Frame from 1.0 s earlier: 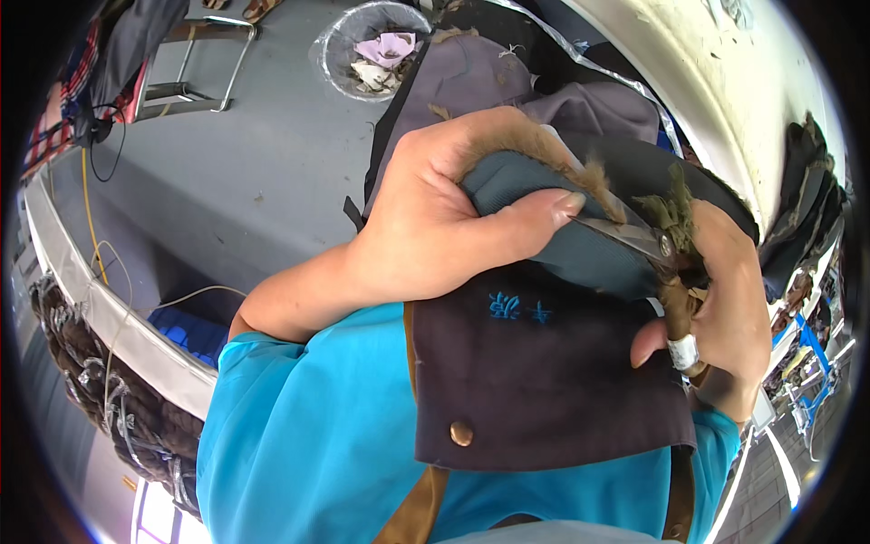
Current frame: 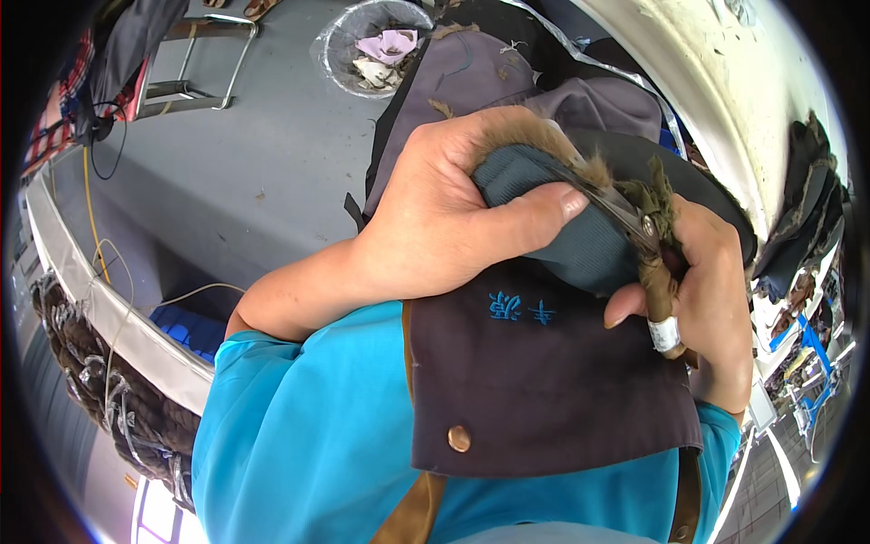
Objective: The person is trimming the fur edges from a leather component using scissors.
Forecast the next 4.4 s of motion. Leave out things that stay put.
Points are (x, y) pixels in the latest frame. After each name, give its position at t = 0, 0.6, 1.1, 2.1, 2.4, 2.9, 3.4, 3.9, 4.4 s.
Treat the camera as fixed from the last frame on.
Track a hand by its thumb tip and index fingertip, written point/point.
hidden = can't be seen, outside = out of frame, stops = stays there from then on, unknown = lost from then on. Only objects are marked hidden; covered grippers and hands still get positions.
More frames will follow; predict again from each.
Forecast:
fur-edged blue-gray leather piece: (568, 228) (570, 204) (574, 203) (574, 186) (622, 188) (613, 169) (604, 178) stops
scissors with cloth-wrapped handles: (650, 248) (654, 233) (654, 224) (654, 205) (691, 214) (670, 196) (671, 198) (679, 201) (685, 203)
left hand: (554, 202)/(572, 172) (541, 176)/(559, 137) (555, 172)/(569, 150) (562, 143)/(566, 92) (614, 140)/(642, 89) (599, 129)/(619, 89) (604, 132)/(624, 91) (606, 129)/(623, 99) (608, 153)/(625, 118)
right hand: (624, 274)/(640, 217) (640, 257)/(636, 215) (608, 279)/(633, 193) (615, 267)/(626, 184) (637, 333)/(639, 175) (617, 264)/(639, 140) (627, 245)/(629, 161) (630, 270)/(651, 175) (639, 266)/(650, 167)

